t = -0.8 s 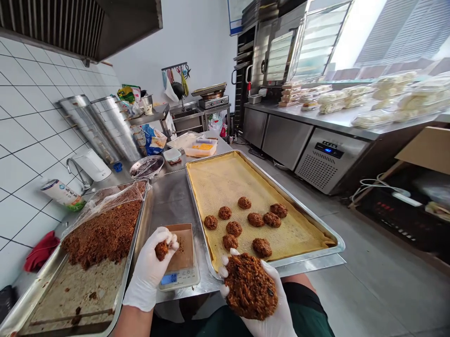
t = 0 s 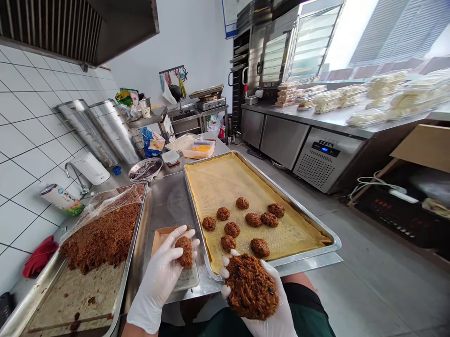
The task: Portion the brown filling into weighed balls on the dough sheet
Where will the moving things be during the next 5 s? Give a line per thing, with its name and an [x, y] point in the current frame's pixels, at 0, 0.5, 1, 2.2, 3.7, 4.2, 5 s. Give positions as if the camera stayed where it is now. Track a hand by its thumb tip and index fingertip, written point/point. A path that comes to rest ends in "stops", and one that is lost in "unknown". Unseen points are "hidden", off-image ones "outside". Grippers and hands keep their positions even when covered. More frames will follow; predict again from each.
large lump of brown filling: [252, 287] [251, 286] [252, 286] [252, 285] [269, 284] [303, 283] [323, 291]
small ball of brown filling: [184, 251] [171, 256] [169, 263] [171, 260] [195, 250] [210, 236] [228, 218]
left hand: [182, 245]/[184, 231] [178, 247]/[176, 243] [165, 234]/[178, 238] [173, 241]/[180, 237] [201, 233]/[206, 234] [233, 223]/[228, 220] [254, 205]/[250, 211]
right hand: [258, 259]/[236, 251] [257, 259]/[235, 251] [257, 259]/[235, 251] [257, 259]/[235, 251] [273, 257]/[251, 250] [306, 257]/[281, 246] [329, 265]/[301, 251]

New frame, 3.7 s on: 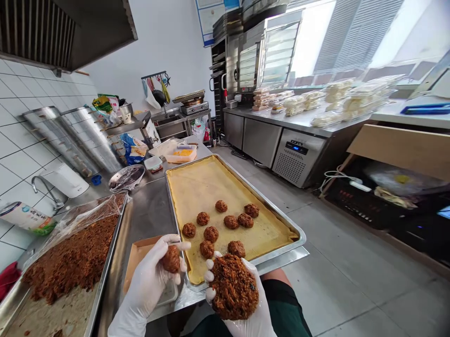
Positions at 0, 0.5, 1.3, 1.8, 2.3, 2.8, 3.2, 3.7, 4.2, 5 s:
large lump of brown filling: [234, 287] [264, 282] [280, 287] [244, 279] [194, 299] [172, 307] [174, 308] [190, 300] [194, 289] [192, 290]
small ball of brown filling: [171, 259] [187, 242] [207, 221] [212, 210] stops
small ball of brown filling: hidden hidden hidden hidden hidden hidden [161, 307] [129, 256] [137, 274] [137, 274]
left hand: [169, 243]/[175, 243] [203, 229]/[199, 226] [224, 207]/[221, 214] [236, 270]/[227, 241] [197, 289]/[195, 273] [172, 284]/[172, 281] [167, 286]/[168, 291] [138, 250]/[138, 254] [108, 261]/[107, 258] [126, 270]/[135, 266]
right hand: [239, 259]/[219, 254] [267, 255]/[247, 247] [286, 260]/[262, 250] [270, 260]/[242, 239] [205, 266]/[203, 256] [179, 277]/[173, 271] [177, 292]/[178, 279] [193, 273]/[187, 266] [200, 266]/[194, 262] [198, 267]/[192, 262]

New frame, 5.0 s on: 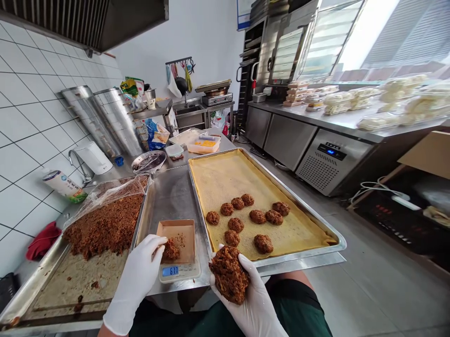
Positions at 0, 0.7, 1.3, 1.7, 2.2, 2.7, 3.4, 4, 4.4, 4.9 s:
large lump of brown filling: [229, 274] [233, 275] [233, 276] [234, 277] [230, 277] [239, 277] [236, 279] [239, 285] [235, 284] [235, 280]
left hand: [162, 245]/[168, 242] [168, 243]/[172, 247] [164, 245]/[173, 243] [167, 243]/[170, 246] [199, 257]/[206, 247] [223, 274]/[233, 263] [211, 265]/[219, 266] [217, 278]/[225, 280] [197, 258]/[202, 255] [165, 245]/[173, 244]
right hand: [237, 254]/[227, 249] [240, 254]/[230, 250] [239, 256]/[229, 251] [241, 255]/[230, 251] [238, 256]/[228, 251] [242, 257]/[234, 247] [244, 258]/[233, 249] [235, 272]/[230, 254] [238, 265]/[229, 254] [240, 260]/[232, 249]

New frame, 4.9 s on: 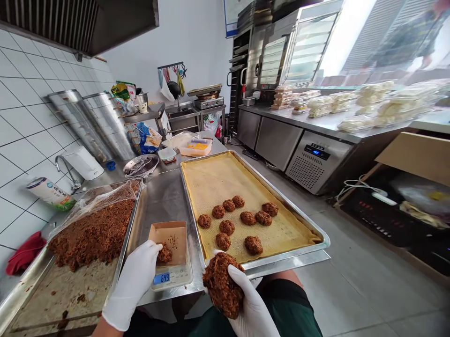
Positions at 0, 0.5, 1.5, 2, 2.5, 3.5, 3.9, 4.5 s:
large lump of brown filling: [224, 285] [219, 281] [243, 280] [235, 279] [228, 278] [224, 279] [225, 280] [228, 281]
small ball of brown filling: [163, 254] [163, 254] hidden hidden [140, 254] [141, 264] [137, 271] [146, 261]
left hand: [156, 251]/[165, 249] [148, 249]/[155, 244] unknown
right hand: [229, 264]/[222, 252] [225, 258]/[222, 248] [255, 263]/[241, 250] unknown

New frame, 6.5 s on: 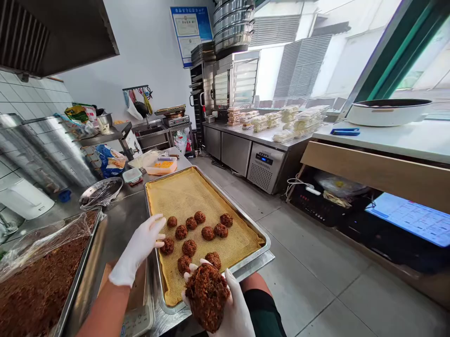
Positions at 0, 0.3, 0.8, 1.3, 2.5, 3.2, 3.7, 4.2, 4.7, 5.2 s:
large lump of brown filling: [207, 297] [187, 301] [166, 312] [159, 316] [168, 315] [170, 304] [176, 301] stops
small brown cardboard tray: [129, 286] [129, 286] [129, 286] [129, 286] [129, 286] [129, 286] [129, 286] [129, 286] [113, 289] [98, 292]
left hand: [167, 221]/[167, 216] [197, 298]/[200, 273] [172, 294]/[172, 300] [154, 290]/[161, 280] [107, 272]/[115, 266] [68, 296]/[73, 288] [99, 283]/[105, 276] [112, 279]/[117, 277] [110, 282]/[116, 278] [110, 282]/[116, 282]
right hand: [224, 265]/[203, 261] [212, 265]/[207, 250] [177, 284]/[185, 267] [166, 293]/[162, 278] [173, 288]/[166, 283] [173, 281]/[169, 274] [180, 279]/[176, 271] stops

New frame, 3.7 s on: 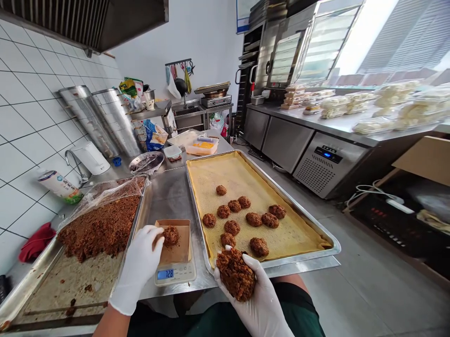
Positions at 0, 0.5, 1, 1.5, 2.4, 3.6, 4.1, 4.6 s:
small ball of brown filling: [170, 237] [173, 237] [170, 239] [171, 240] [164, 239] [168, 238] [156, 243] [163, 255]
left hand: [163, 237]/[165, 232] [168, 237]/[172, 236] [169, 238]/[172, 237] [168, 238]/[172, 240] [226, 275]/[233, 261] [172, 240]/[176, 230] [164, 228]/[162, 236] [165, 225]/[169, 241]

